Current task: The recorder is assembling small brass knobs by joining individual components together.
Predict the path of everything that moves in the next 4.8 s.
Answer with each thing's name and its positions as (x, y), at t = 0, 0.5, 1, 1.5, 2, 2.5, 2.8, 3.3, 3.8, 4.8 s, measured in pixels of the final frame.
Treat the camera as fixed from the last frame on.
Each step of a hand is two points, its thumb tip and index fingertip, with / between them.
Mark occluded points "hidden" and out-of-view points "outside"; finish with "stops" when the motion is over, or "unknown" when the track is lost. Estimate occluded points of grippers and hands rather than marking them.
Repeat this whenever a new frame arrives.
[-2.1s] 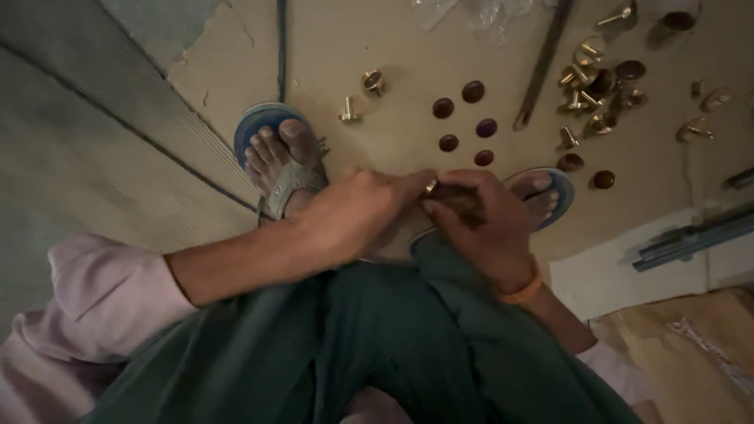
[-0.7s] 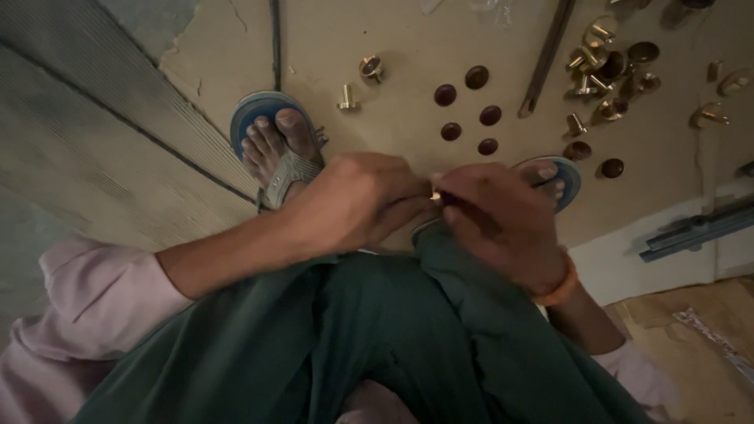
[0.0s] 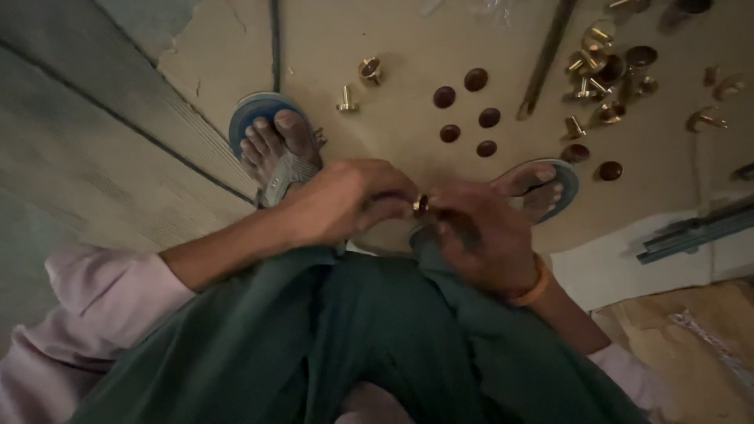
brass knob with stem: (418, 205) (418, 175) (424, 185) (422, 166) (440, 171) (451, 173) (456, 177) (464, 181) (471, 199) (471, 195)
dark red round cap: (449, 133) (449, 133) (449, 133) (450, 135) (483, 173) (455, 181) (459, 184) (465, 188) (471, 204) (469, 195)
dark red round cap: (425, 205) (440, 173) stops
left hand: (402, 214)/(413, 199) (402, 184)/(413, 169) (403, 190)/(419, 173) (398, 177)/(413, 143) (406, 184)/(449, 149) (426, 188)/(463, 154) (431, 191)/(465, 160) (435, 198)/(473, 161) (436, 210)/(480, 181) (429, 181)/(478, 195)
right hand: (443, 223)/(442, 198) (444, 199)/(446, 156) (440, 194)/(444, 164) (451, 144)/(451, 127) (497, 188)/(512, 160) (469, 200)/(484, 167) (463, 207)/(491, 169) (465, 207)/(495, 179) (479, 225)/(511, 189) (503, 209)/(516, 180)

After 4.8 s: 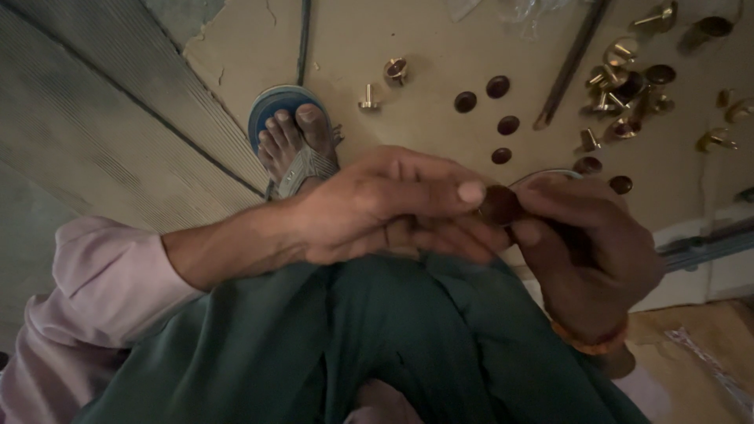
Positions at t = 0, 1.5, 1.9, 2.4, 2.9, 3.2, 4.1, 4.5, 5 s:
brass knob with stem: (494, 204) (426, 179) (410, 143) (425, 147) (457, 155) (463, 157) (469, 171) (454, 163) hidden
dark red round cap: (500, 205) (438, 182) (444, 149) (438, 141) stops
dark red round cap: (508, 125) (508, 125) (508, 125) (500, 135) (472, 160) (475, 164) (479, 180) (479, 170) hidden
left hand: (458, 188)/(501, 204) (407, 195)/(427, 168) (401, 156)/(404, 135) (416, 151)/(425, 135) (441, 162)/(463, 142) (445, 165)/(468, 143) (448, 188)/(470, 155) (439, 173)/(454, 151) (363, 159)/(385, 136)
right hand: (522, 219)/(537, 192) (431, 193)/(442, 166) (449, 162)/(461, 144) (485, 142)/(495, 122) (481, 163)/(488, 145) (465, 180)/(490, 149) (472, 189)/(493, 157) (459, 186)/(480, 164) (580, 131)/(588, 120)

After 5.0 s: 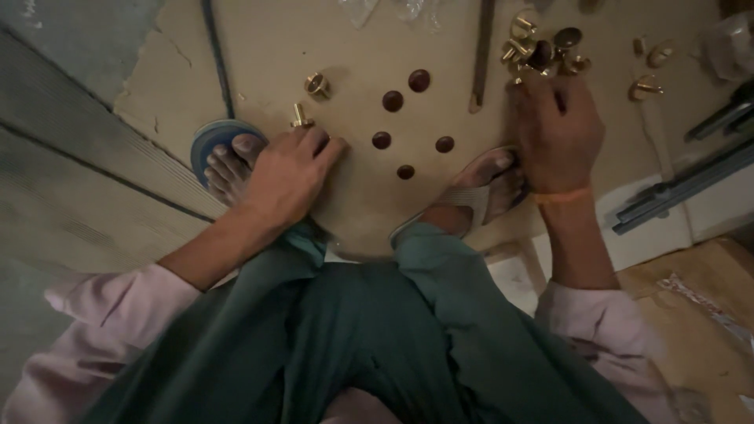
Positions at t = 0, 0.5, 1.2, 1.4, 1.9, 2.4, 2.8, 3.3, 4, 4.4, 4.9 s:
brass knob with stem: hidden (418, 173) (415, 155) (416, 157) (424, 169) (428, 178) (435, 182) (444, 190) (442, 185) (437, 183) (443, 187)
dark red round cap: hidden hidden (422, 156) (421, 159) (428, 173) (433, 181) (439, 185) (449, 192) (447, 186) (442, 189) (446, 193)
left hand: (322, 165)/(339, 139) (407, 163)/(434, 139) (392, 142)/(419, 139) (391, 144)/(423, 140) (397, 171)/(426, 148) (398, 177)/(425, 159) (401, 184)/(427, 163) (405, 185)/(433, 175) (394, 184)/(426, 177) (403, 184)/(435, 167) (418, 208)/(441, 171)
right hand: (527, 98)/(530, 85) (432, 177)/(435, 153) (439, 166)/(443, 139) (426, 183)/(440, 141) (429, 187)/(452, 152) (432, 202)/(456, 158) (433, 201)/(456, 163) (440, 209)/(474, 165) (456, 206)/(472, 165) (443, 206)/(468, 168) (447, 215)/(474, 169)

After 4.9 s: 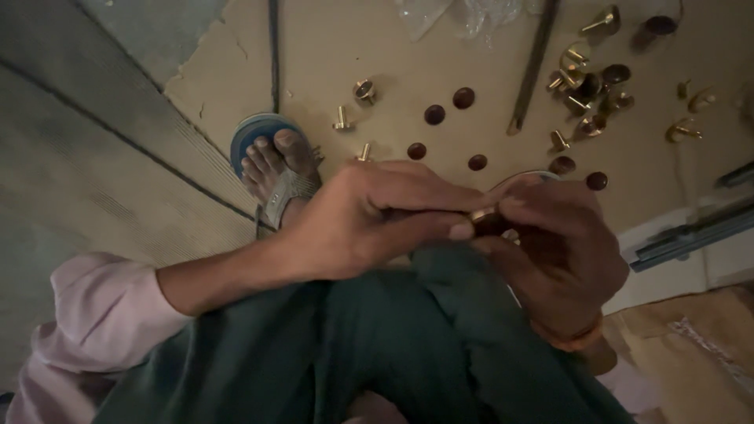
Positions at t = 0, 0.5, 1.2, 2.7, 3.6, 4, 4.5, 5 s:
brass knob with stem: (483, 217) (478, 221) (489, 215) (484, 222) (425, 193) (413, 169) (423, 170) (440, 169)
dark red round cap: (488, 224) (479, 222) (492, 223) (487, 231) (433, 196) (486, 120) stops
dark red round cap: (463, 98) (463, 98) (463, 98) (463, 98) (463, 98) (463, 98) (468, 92) (467, 183)
left hand: (456, 235)/(484, 201) (443, 215)/(479, 201) (455, 237)/(484, 204) (455, 246)/(481, 214) (407, 203)/(415, 192) (399, 175)/(410, 149) (395, 167)/(424, 148) (413, 174)/(440, 144)
right hand: (481, 243)/(518, 203) (508, 244)/(513, 201) (495, 241)/(517, 212) (497, 244)/(513, 217) (433, 217)/(437, 184) (479, 130)/(488, 110) (472, 104)/(471, 76) (483, 188)/(499, 162)

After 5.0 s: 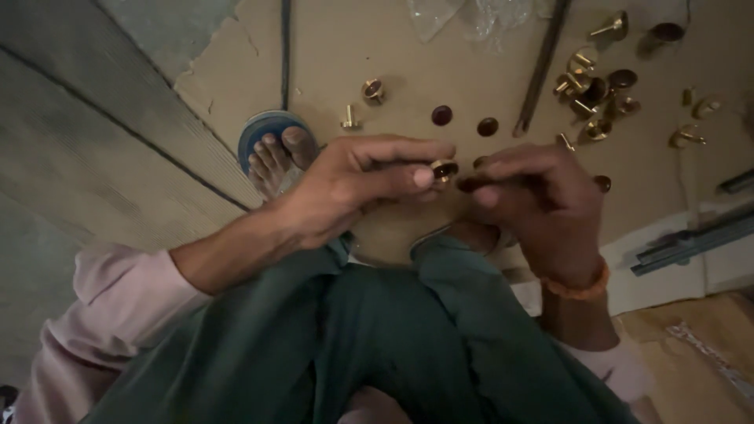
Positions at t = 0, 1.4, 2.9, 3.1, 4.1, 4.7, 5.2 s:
brass knob with stem: (443, 172) (455, 176) (465, 206) (465, 203) (478, 207) (470, 192) (462, 194)
dark red round cap: (469, 184) (449, 181) (409, 209) (411, 206) (435, 207) (434, 195) (429, 185)
left hand: (418, 176)/(443, 150) (428, 182)/(451, 157) (429, 209)/(468, 184) (428, 210)/(467, 184) (438, 220)/(468, 185) (437, 194)/(465, 185) (428, 177)/(458, 187)
right hand: (483, 192)/(499, 168) (460, 190)/(475, 163) (475, 222)/(485, 190) (469, 223)/(491, 193) (472, 216)/(509, 196) (454, 213)/(499, 185) (487, 206)/(497, 184)

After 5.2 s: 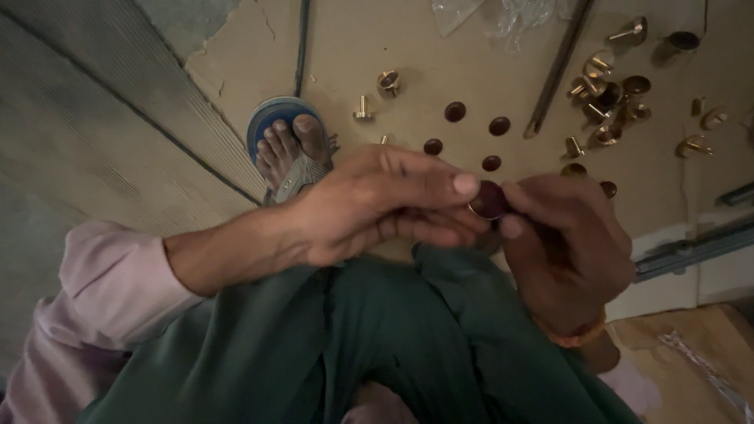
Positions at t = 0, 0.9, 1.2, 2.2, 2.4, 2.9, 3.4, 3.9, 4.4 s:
brass knob with stem: (484, 201) (493, 215) (499, 222) (492, 216) (489, 214) (491, 212) (491, 210) (493, 214) (488, 226)
dark red round cap: (489, 200) (497, 217) (502, 225) (497, 223) (495, 222) (496, 219) (496, 217) (498, 221) (490, 234)
left hand: (455, 184)/(479, 194) (464, 207)/(502, 199) (457, 228)/(501, 199) (459, 232)/(494, 204) (457, 233)/(489, 205) (457, 225)/(490, 202) (459, 228)/(496, 195) (461, 243)/(496, 196) (454, 236)/(486, 209)
right hand: (507, 214)/(520, 194) (503, 231)/(519, 202) (516, 238)/(527, 205) (508, 236)/(523, 201) (498, 236)/(518, 202) (495, 237)/(521, 202) (496, 234)/(520, 197) (496, 236)/(529, 197) (510, 242)/(518, 216)

